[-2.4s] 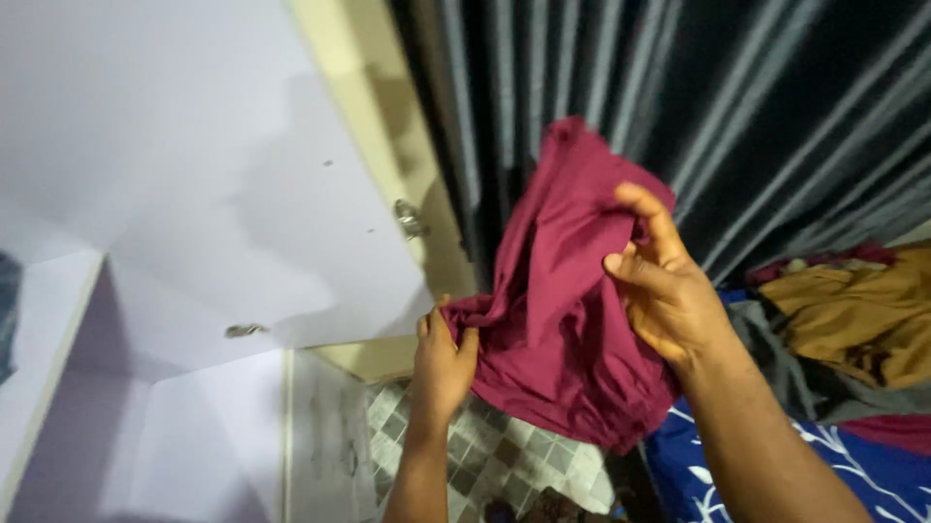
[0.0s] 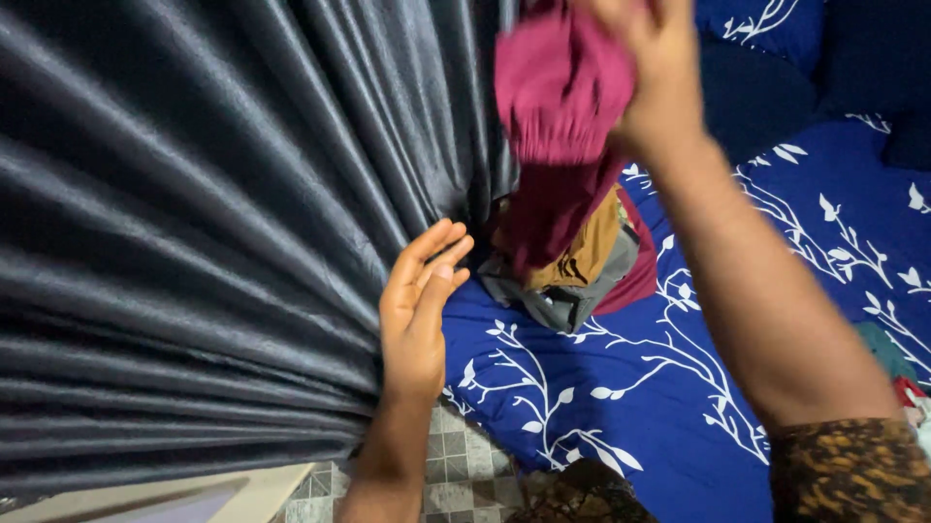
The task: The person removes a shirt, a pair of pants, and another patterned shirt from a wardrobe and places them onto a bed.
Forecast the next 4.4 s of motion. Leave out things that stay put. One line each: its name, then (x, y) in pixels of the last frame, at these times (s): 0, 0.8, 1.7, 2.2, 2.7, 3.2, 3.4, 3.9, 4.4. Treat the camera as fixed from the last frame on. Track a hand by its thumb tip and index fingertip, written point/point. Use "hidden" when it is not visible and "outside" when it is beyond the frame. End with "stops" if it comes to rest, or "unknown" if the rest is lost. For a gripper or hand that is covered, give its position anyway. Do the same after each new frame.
maroon garment: (564, 123) outside stops
left hand: (446, 266)/(446, 226) (384, 377)/(417, 314) outside unknown
right hand: (567, 102)/(579, 37) (524, 308)/(453, 305) outside unknown

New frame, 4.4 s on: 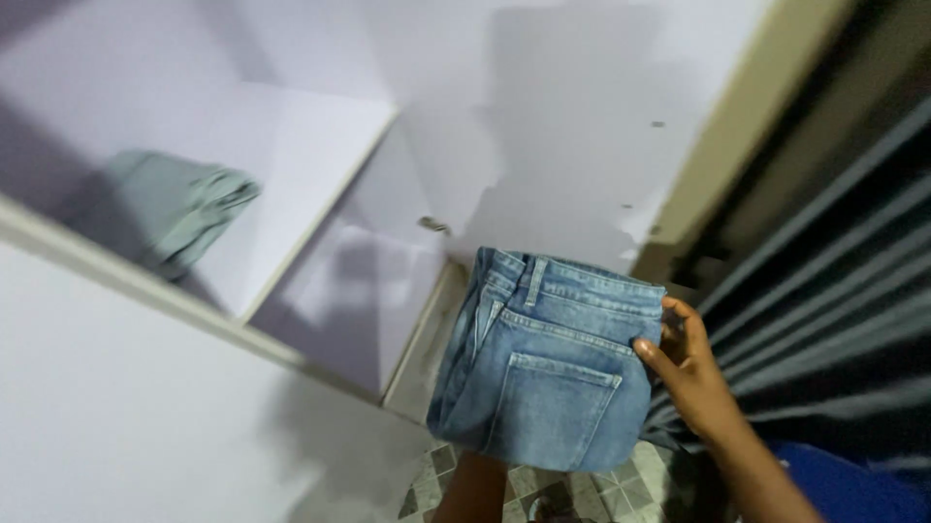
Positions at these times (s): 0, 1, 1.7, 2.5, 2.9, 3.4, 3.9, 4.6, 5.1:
blue denim jeans: (545, 363) outside (878, 333) (759, 303) (771, 289) (823, 251) outside outside outside
left hand: (476, 347)/(525, 317) (807, 471)/(792, 394) (818, 366)/(819, 375) (741, 289)/(742, 290) (669, 207)/(669, 208) (685, 205)/(692, 213) (909, 331)/outside outside outside
right hand: (643, 346)/(656, 307) outside outside (796, 379)/(790, 386) outside outside outside outside outside

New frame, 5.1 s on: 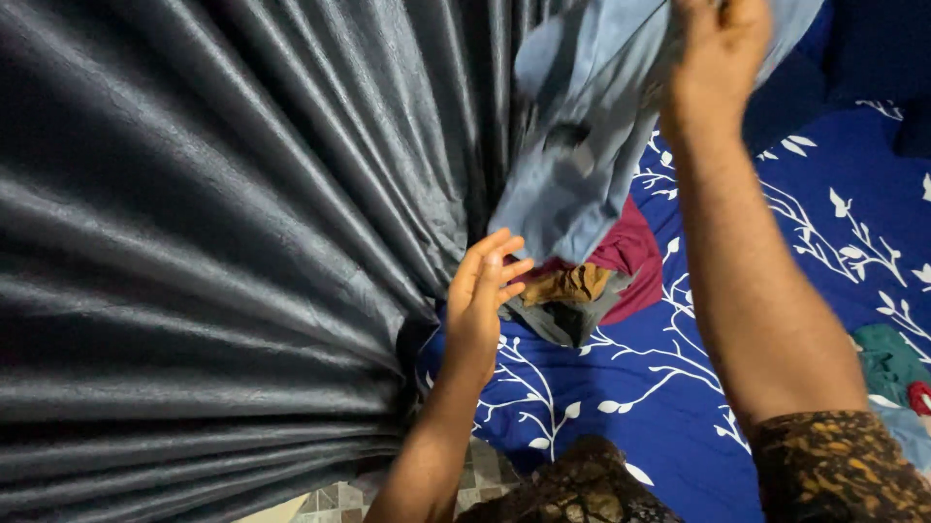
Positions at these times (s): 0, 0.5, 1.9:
blue denim jeans: (596, 131) (566, 222) hidden
left hand: (491, 255)/(509, 233) (484, 241)/(506, 223) outside
right hand: (682, 6)/outside (569, 269)/(563, 256) outside

